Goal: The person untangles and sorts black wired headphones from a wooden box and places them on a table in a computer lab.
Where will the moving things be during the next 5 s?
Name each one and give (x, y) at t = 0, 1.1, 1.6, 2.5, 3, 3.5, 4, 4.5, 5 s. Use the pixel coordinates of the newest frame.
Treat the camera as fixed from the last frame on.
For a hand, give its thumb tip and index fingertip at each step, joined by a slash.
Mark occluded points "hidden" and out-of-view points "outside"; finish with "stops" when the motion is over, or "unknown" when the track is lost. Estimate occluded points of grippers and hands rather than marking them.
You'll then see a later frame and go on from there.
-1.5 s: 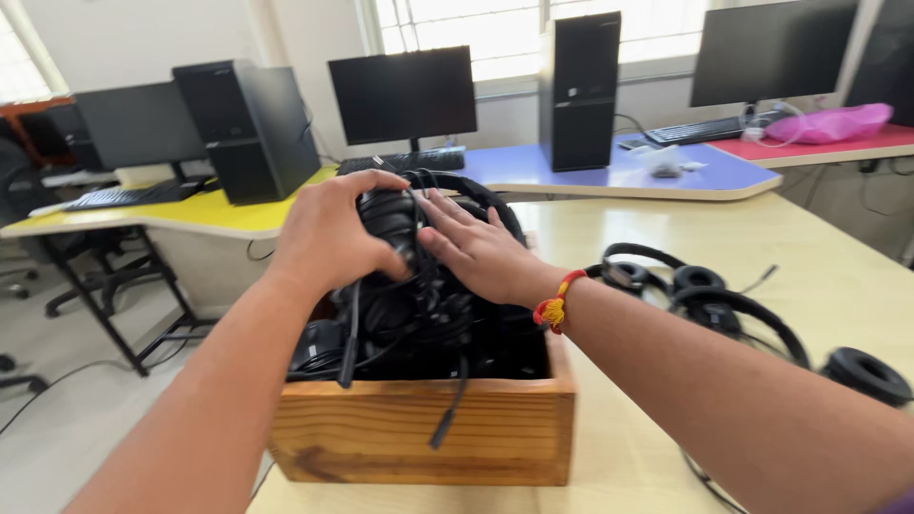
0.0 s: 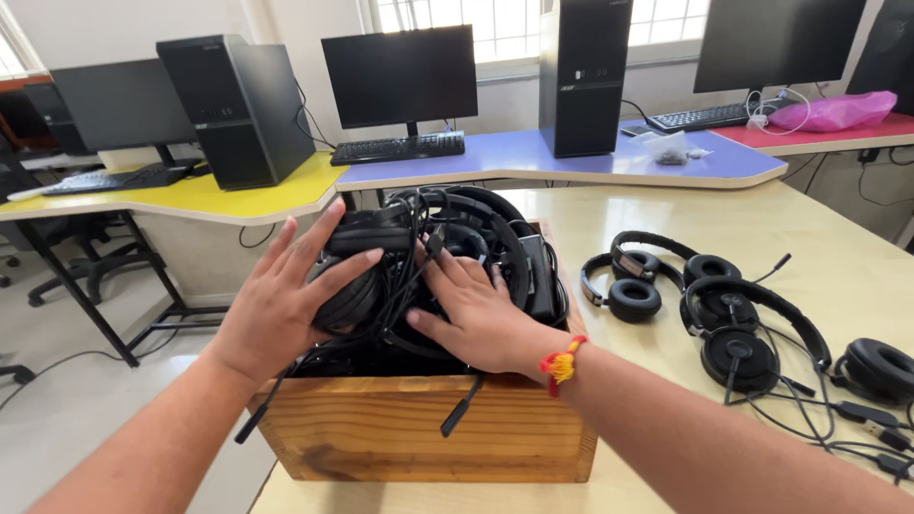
black headset with bundled cable: (388, 283) (418, 268) (424, 268) (432, 282) (426, 279) stops
black boAt headset with boom microphone: (793, 343) (793, 343) (793, 343) (793, 343) (793, 343) (793, 343) (770, 332) (804, 310) (817, 310)
left hand: (358, 331)/(379, 250) (416, 302)/(392, 188) (430, 287)/(411, 180) (458, 242)/(435, 181) (781, 333)/(759, 279) (721, 352)/(670, 309) (744, 381)/(671, 328) (697, 333)/(637, 299) (642, 308)/(655, 299)
right hand: (414, 318)/(424, 244) (436, 264)/(458, 229) (434, 265)/(430, 203) (478, 269)/(466, 256) (698, 278)/(705, 265) (735, 333)/(732, 324) (764, 367)/(801, 340) (792, 299)/(828, 288) (866, 293)/(836, 294)

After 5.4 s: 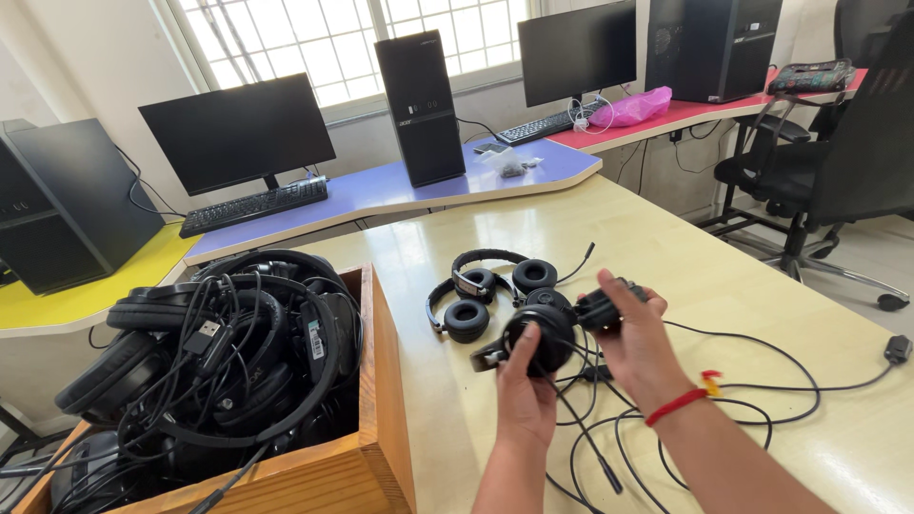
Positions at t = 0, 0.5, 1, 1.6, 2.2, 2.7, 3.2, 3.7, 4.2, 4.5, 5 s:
black boAt headset with boom microphone: (557, 328) (538, 333) (536, 340) (551, 324) (533, 357) (534, 375) (534, 371) (534, 375) (526, 372) (528, 363) (531, 357)
left hand: (529, 329)/(533, 317) (516, 322)/(521, 301) (487, 318)/(519, 304) (550, 321)/(557, 309) (519, 339)/(531, 323) (527, 362)/(532, 334) (523, 359)/(530, 332) (524, 358)/(537, 353) (474, 354)/(532, 357) (553, 378)/(526, 339) (539, 369)/(532, 338)
right hand: (606, 280)/(635, 287) (538, 341)/(555, 288) (530, 368)/(551, 293) (560, 349)/(584, 291) (565, 326)/(558, 315) (574, 335)/(567, 345) (576, 348)/(568, 329) (552, 346)/(546, 341) (524, 398)/(521, 347) (552, 343)/(546, 343) (557, 341)/(542, 339)

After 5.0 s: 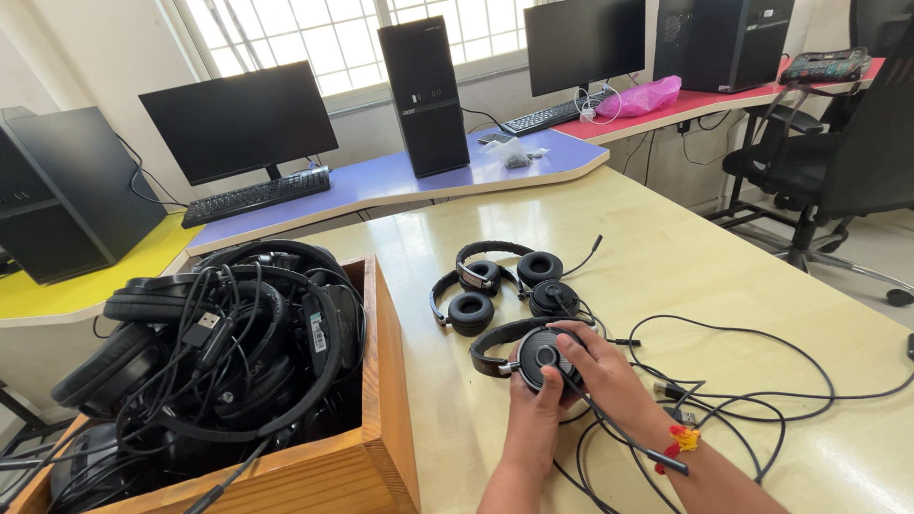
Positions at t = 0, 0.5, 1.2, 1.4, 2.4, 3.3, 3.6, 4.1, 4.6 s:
black boAt headset with boom microphone: (540, 357) (548, 353) (499, 349) (507, 352) (602, 415) (525, 266) (496, 267) (486, 266) (557, 277)
left hand: (545, 366)/(537, 334) (549, 352)/(559, 349) (540, 352)/(492, 361) (550, 381)/(489, 353) (603, 505)/(588, 411) (559, 315)/(502, 247) (528, 308)/(471, 254) (512, 310)/(464, 250) (578, 329)/(534, 252)
right hand: (563, 338)/(548, 335) (578, 337)/(569, 324) (636, 349)/(629, 338) (665, 355)/(660, 346) (623, 282)/(623, 275) (589, 350)/(594, 354) (602, 369)/(605, 373) (661, 387)/(646, 370) (519, 390)/(505, 376)

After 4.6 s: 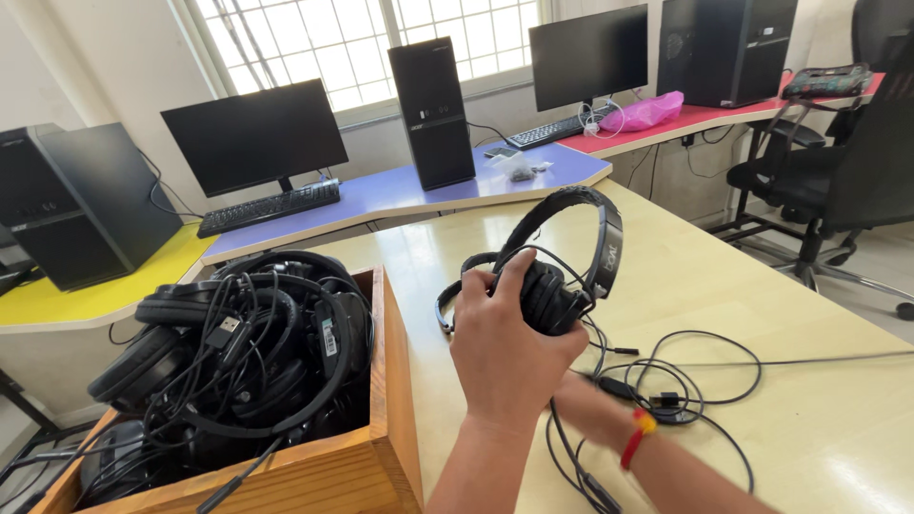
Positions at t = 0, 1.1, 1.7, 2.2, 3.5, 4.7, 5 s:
black boAt headset with boom microphone: (551, 278) (622, 416) (584, 323) (503, 297) (506, 297) (509, 299) (534, 324)
left hand: (568, 325)/(527, 254) (568, 453)/(618, 384) (568, 376)/(546, 278) (508, 336)/(482, 278) (503, 339)/(491, 276) (513, 335)/(487, 277) (529, 361)/(532, 295)
right hand: (517, 387)/(504, 375) (644, 303)/(645, 300) (615, 324)/(615, 341) (598, 347)/(590, 350) (631, 305)/(619, 319) (595, 342)/(590, 353) (606, 329)/(598, 320)

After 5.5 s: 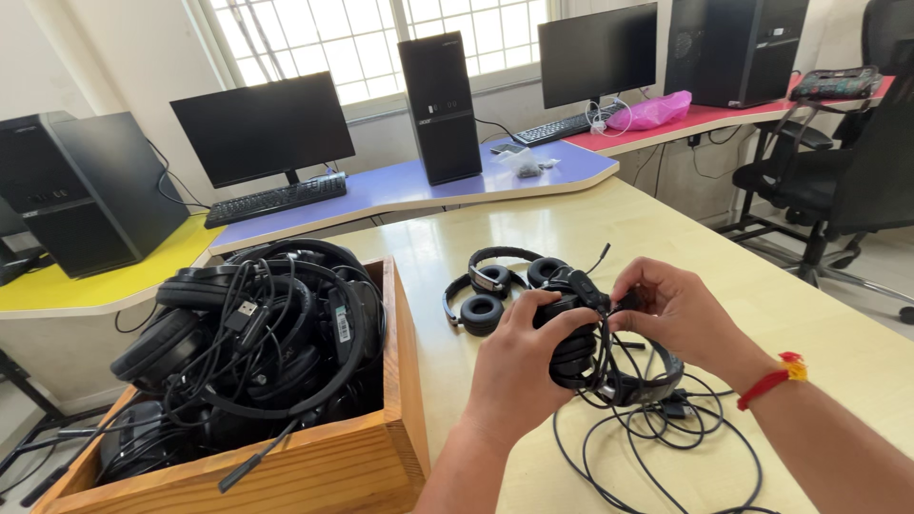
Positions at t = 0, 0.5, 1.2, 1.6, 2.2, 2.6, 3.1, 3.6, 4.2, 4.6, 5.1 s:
black boAt headset with boom microphone: (586, 343) (568, 335) (552, 327) (554, 325) (560, 327) (559, 328) (552, 323) (544, 323) (539, 317) (539, 320) (530, 299)
left hand: (578, 377)/(591, 317) (566, 369)/(574, 316) (549, 357)/(556, 303) (552, 354)/(564, 295) (555, 364)/(582, 307) (553, 357)/(575, 306) (549, 355)/(569, 305) (545, 352)/(561, 301) (541, 351)/(556, 299) (535, 354)/(544, 292) (542, 333)/(528, 262)
right hand: (608, 321)/(614, 302) (590, 319)/(582, 299) (561, 333)/(548, 319) (590, 312)/(580, 305) (601, 330)/(585, 319) (603, 318)/(589, 318) (592, 321)/(585, 323) (592, 323)/(589, 306) (576, 334)/(584, 300) (576, 309)/(580, 286) (560, 309)/(561, 279)

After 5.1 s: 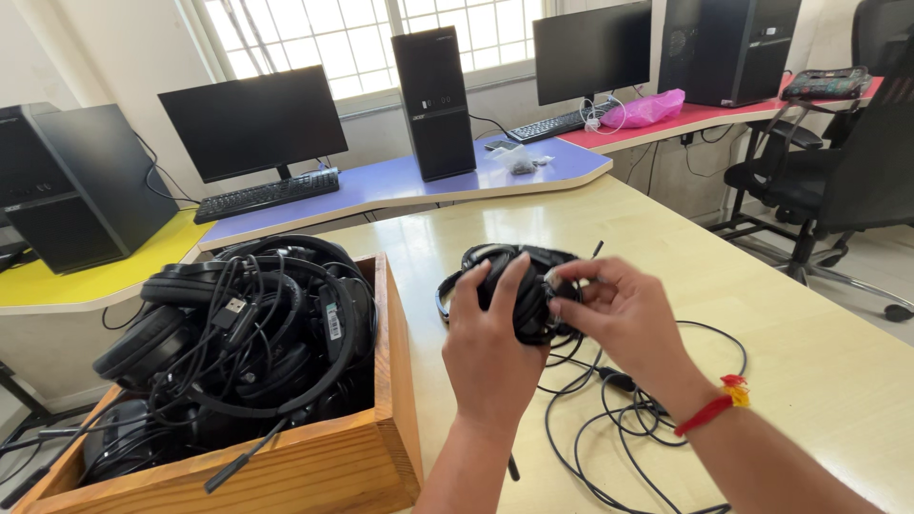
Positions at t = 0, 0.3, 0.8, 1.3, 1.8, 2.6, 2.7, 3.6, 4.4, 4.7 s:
black boAt headset with boom microphone: (526, 296) (454, 199) (225, 237) (236, 233) (271, 234) (270, 245) (275, 246) (257, 250) stops
black headset cable with inline remote: (617, 380) (617, 380) (617, 380) (617, 380) hidden hidden hidden (616, 399) (580, 370) (543, 392)
left hand: (537, 330)/(523, 258) (458, 240)/(444, 149) (221, 276)/(208, 185) (216, 292)/(235, 201) (302, 245)/(283, 192) (296, 193)/(269, 160) (290, 179)/(257, 144) (593, 429)/(554, 372) (544, 389)/(519, 365) (536, 394)/(526, 383)
right hand: (555, 306)/(556, 275) (487, 208)/(487, 174) (254, 245)/(264, 224) (265, 269)/(277, 240) (315, 229)/(313, 234) (313, 224)/(302, 224) (315, 222)/(311, 211) (585, 438)/(554, 387) (571, 376)/(566, 360) (550, 398)/(543, 385)

